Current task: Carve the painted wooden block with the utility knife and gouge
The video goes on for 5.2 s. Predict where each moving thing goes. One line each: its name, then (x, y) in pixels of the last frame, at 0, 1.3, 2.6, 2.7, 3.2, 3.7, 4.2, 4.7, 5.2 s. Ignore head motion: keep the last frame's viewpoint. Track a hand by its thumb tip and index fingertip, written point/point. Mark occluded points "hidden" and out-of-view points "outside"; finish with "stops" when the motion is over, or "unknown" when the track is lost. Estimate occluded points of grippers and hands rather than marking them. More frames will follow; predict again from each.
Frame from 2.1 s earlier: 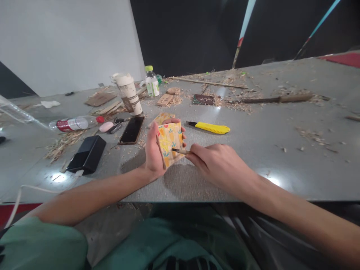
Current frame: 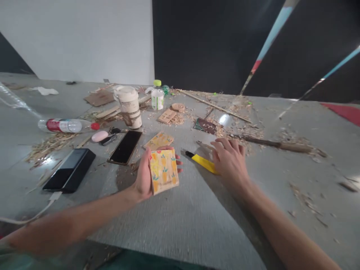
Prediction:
painted wooden block: (164, 170) (171, 152) (172, 161) (171, 163) (174, 168) (175, 172) stops
yellow utility knife: (202, 162) (196, 168) (199, 172) (198, 172) (200, 178) (196, 186) (197, 190) stops
left hand: (151, 146)/(171, 151) (170, 167)/(163, 136) (167, 176)/(166, 147) (166, 177)/(166, 147) (169, 184)/(177, 156) (184, 192)/(180, 163) (189, 189)/(179, 165) stops
right hand: (206, 151)/(209, 144) (195, 169)/(198, 175) (196, 172)/(196, 173) (196, 173)/(196, 174) (198, 181)/(203, 185) (195, 188)/(200, 194) (199, 199)/(198, 201) (198, 195)/(200, 202) (195, 195)/(199, 199)

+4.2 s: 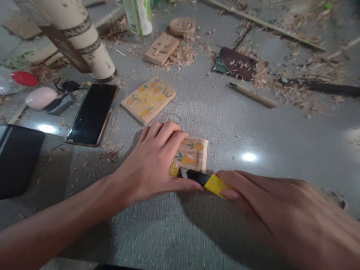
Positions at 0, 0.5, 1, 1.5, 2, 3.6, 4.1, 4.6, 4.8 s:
left hand: (210, 194)/(187, 141) (210, 194)/(189, 141) (211, 195)/(187, 141) (210, 197)/(187, 141) (209, 186)/(187, 141) (211, 204)/(189, 150) (207, 193)/(189, 151) stops
right hand: (227, 207)/(221, 204) (227, 204)/(227, 209) (222, 206)/(224, 202) (217, 208)/(223, 201) (220, 210)/(220, 192) unknown

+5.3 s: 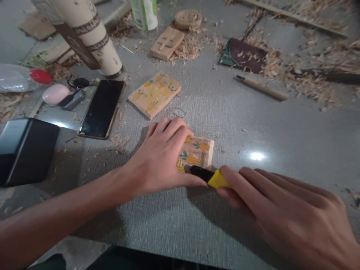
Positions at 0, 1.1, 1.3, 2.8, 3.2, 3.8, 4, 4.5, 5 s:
yellow utility knife: (220, 180) (227, 178) (228, 179) (227, 178) (226, 179) stops
left hand: (216, 186)/(190, 143) (187, 170)/(193, 140) (180, 159)/(180, 153) (198, 177)/(200, 136) (215, 197)/(203, 130) (213, 190)/(199, 128) (215, 193)/(201, 129) (213, 192)/(200, 128) (215, 194)/(200, 129)
right hand: (224, 190)/(227, 185) (231, 181)/(229, 184) (232, 184)/(224, 179) (255, 191)/(222, 178) unknown

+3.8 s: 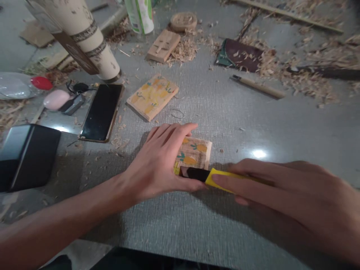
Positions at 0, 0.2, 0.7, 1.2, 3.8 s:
yellow utility knife: (223, 180) (224, 180) (224, 180) (223, 180) (229, 175)
right hand: (247, 199)/(215, 179) (247, 198)/(217, 182) (238, 198)/(212, 181) (239, 195)/(212, 180) (242, 189)/(220, 181)

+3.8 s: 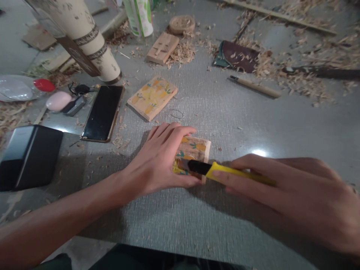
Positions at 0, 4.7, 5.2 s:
yellow utility knife: (227, 173) (232, 171) (235, 162)
left hand: (205, 185)/(196, 134) (201, 181)/(197, 133) (170, 150)/(196, 134)
right hand: (240, 185)/(219, 178) (243, 181)/(223, 172) (244, 173)/(228, 163)

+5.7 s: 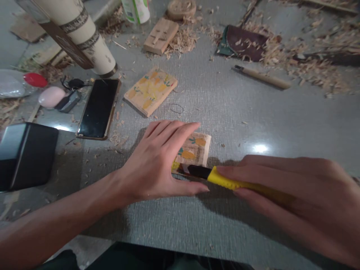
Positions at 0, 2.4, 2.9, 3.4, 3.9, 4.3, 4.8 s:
yellow utility knife: (231, 181) hidden hidden hidden (238, 163) (238, 163) (231, 181)
left hand: (213, 193)/(203, 128) (217, 189)/(202, 134) (210, 182)/(201, 134) (192, 160)/(201, 131) (171, 150)/(201, 131) (168, 148)/(197, 130) (179, 160)/(202, 130)

